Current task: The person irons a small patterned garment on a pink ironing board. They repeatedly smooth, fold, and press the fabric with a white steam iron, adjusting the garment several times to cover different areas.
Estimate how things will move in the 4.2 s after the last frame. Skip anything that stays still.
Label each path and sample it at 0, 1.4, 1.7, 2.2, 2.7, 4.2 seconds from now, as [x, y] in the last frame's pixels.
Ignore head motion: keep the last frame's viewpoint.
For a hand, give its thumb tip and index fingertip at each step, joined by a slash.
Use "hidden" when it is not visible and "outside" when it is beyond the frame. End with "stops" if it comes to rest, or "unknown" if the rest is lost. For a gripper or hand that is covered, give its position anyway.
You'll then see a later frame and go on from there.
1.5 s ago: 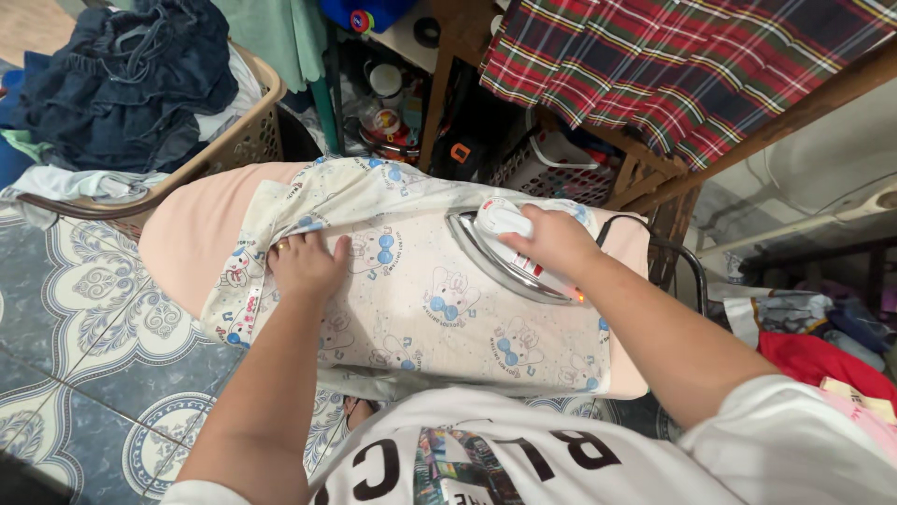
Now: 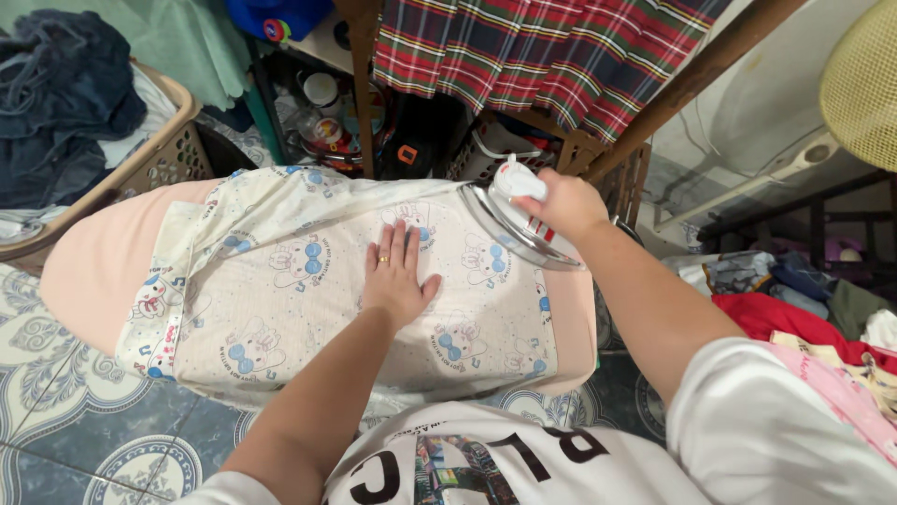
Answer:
white steam iron: [521, 219] [422, 294] [413, 322] [397, 232] [368, 313] [315, 231]
left hand: [435, 277]/[412, 230] [289, 294]/[274, 271] [290, 297]/[278, 274] [281, 316]/[266, 291] [218, 289]/[168, 274] [203, 240]/[187, 227]
right hand: [516, 204]/[542, 187] [416, 300]/[428, 273] [419, 329]/[430, 296] [384, 227]/[402, 201] [364, 318]/[386, 288] [293, 224]/[323, 199]

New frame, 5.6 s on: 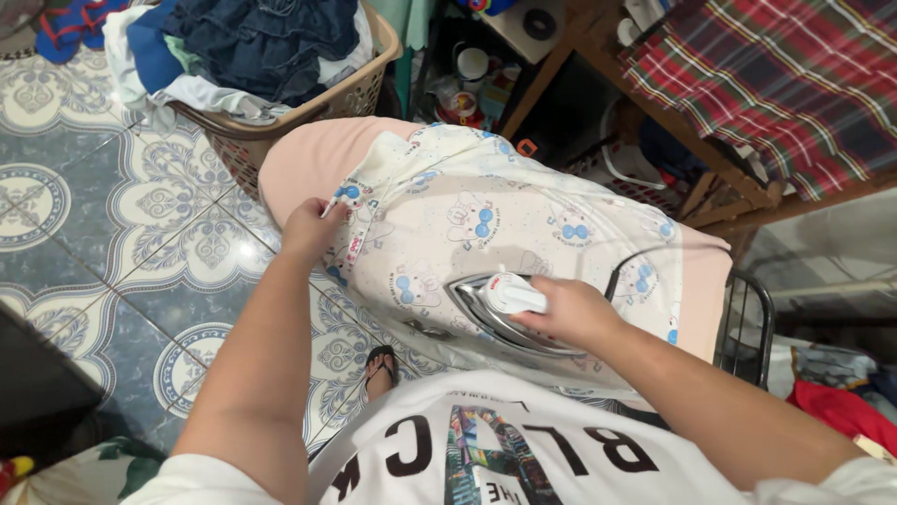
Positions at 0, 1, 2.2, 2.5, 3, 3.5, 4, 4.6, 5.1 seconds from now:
white steam iron: [513, 310] [557, 325] [599, 300] [521, 260] [442, 225] [570, 259] [475, 210] [493, 230] [586, 319]
white garment with blue bunny print: [498, 252] [497, 250] [494, 261] [491, 270] [483, 268] [484, 258] [496, 274] [486, 273] [484, 258]
left hand: [345, 205]/[334, 216] [342, 206]/[328, 210] [335, 205]/[320, 210] [330, 206]/[317, 213] [323, 206]/[306, 212] [419, 163]/[417, 155] [408, 169]/[402, 156] [395, 229]/[382, 198] [459, 270]/[442, 222]
right hand: [511, 319]/[530, 299] [556, 333]/[575, 307] [598, 296]/[624, 279] [518, 259]/[538, 231] [420, 214]/[451, 195] [564, 249]/[593, 232] [456, 203]/[485, 186] [476, 223]/[504, 215] [579, 318]/[603, 308]

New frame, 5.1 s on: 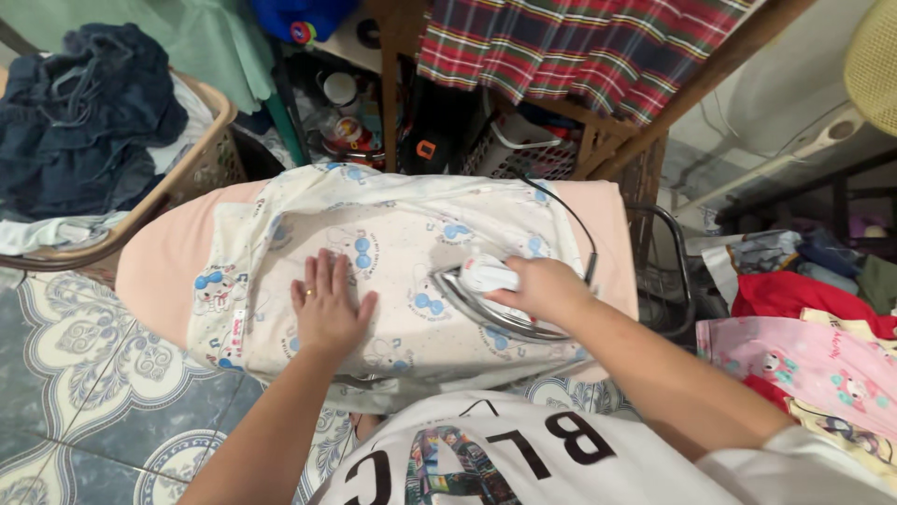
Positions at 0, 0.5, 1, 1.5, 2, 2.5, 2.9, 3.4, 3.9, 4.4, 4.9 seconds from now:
white steam iron: [498, 296] [607, 301] [666, 290] [661, 207] [608, 243] [512, 298] [461, 308] [688, 313] [710, 274] [690, 274] [683, 263]
white garment with blue bunny print: [392, 274] [415, 272] [399, 267] [429, 273] [391, 268] [391, 268] [391, 268] [391, 268] [391, 268] [396, 272] [411, 270]
left hand: [372, 294]/[339, 256] [470, 205]/[466, 186] [544, 164]/[542, 161] [512, 182]/[512, 174] [444, 296]/[433, 268] [375, 292]/[370, 273] [368, 275]/[366, 263] [488, 298]/[489, 280] [455, 300]/[450, 276] [274, 287]/[217, 271] [273, 290]/[239, 305]
right hand: [488, 298]/[511, 279] [558, 311]/[574, 292] [599, 321]/[604, 290] [578, 212]/[596, 192] [557, 245]/[564, 221] [500, 302]/[511, 276] [452, 317]/[461, 282] [633, 303]/[647, 287] [675, 234]/[699, 230] [673, 239]/[702, 238] [557, 264]/[574, 258]

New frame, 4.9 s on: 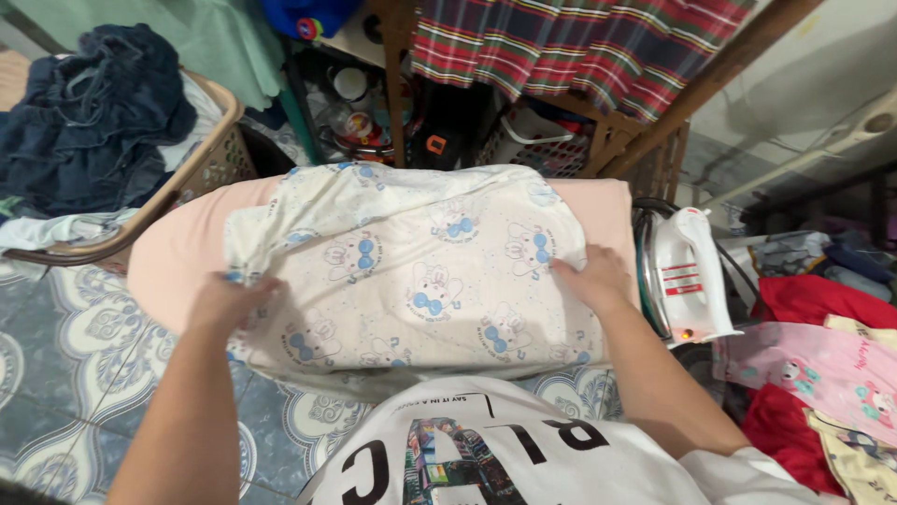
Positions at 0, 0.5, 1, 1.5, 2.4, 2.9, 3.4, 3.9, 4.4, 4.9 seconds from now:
white garment with blue bunny print: [413, 269] [434, 246] [427, 278] [435, 275] [433, 260] [429, 274] [426, 267] [427, 273] [441, 275] [448, 274]
left hand: [277, 288]/[247, 302] [238, 163]/[249, 163] [299, 279]/[278, 291] [294, 293]/[304, 299] [271, 166]/[259, 169] [248, 224]/[272, 230] [286, 270]/[282, 266] [279, 283]/[273, 275] [280, 228]/[281, 227] [286, 209]/[281, 213]
right hand: [560, 264]/[578, 258] [643, 133]/[632, 117] [584, 239]/[576, 239] [595, 301]/[579, 299] [595, 153]/[607, 156] [585, 228]/[594, 217] [567, 291]/[569, 286] [585, 306]/[597, 298] [595, 211]/[607, 208] [600, 190]/[603, 177]

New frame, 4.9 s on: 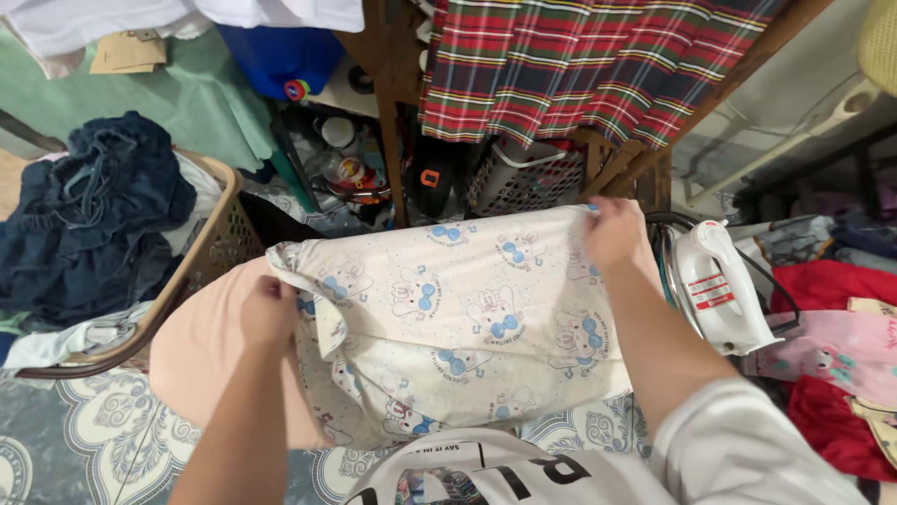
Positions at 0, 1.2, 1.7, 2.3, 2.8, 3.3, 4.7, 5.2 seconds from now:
white steam iron: [715, 288] [690, 302] [592, 334] [755, 318] [715, 302] [712, 294] stops
white garment with blue bunny print: [455, 320] [431, 320] [432, 315] [430, 312] [412, 319] [411, 320] [429, 323] [435, 322]
left hand: [283, 280]/[278, 283] [363, 353]/[328, 341] [302, 353]/[295, 357] [314, 349]/[300, 356] [304, 348]/[284, 363] [304, 349]/[292, 366] [289, 355]/[285, 374] [289, 369]/[282, 376]
right hand: [593, 216]/[594, 203] [671, 273]/[678, 251] [584, 320]/[589, 298] [745, 297]/[762, 269] [706, 266]/[726, 255] [708, 266]/[722, 222] [609, 329]/[618, 319] [627, 334]/[623, 321]

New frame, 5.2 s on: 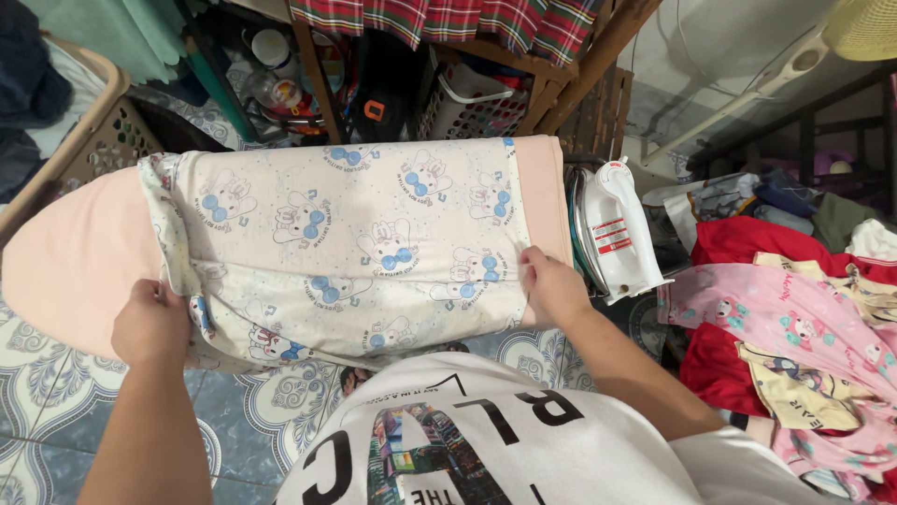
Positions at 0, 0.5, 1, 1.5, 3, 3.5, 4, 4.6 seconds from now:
white steam iron: [614, 231] [614, 231] [614, 231] [613, 233] [612, 280] [545, 234] [621, 221] [587, 297]
left hand: [169, 287]/[163, 294] [166, 288]/[147, 289] [467, 252]/[474, 218] [488, 261]/[489, 251] [459, 274]/[457, 264] [433, 289]/[416, 256] stops
right hand: [528, 273]/[525, 260] [512, 305]/[516, 289] [512, 300]/[504, 265] [619, 199]/[634, 195] [611, 248]/[621, 247] [539, 213]/[556, 199] [622, 186]/[645, 178] [585, 266]/[601, 262]

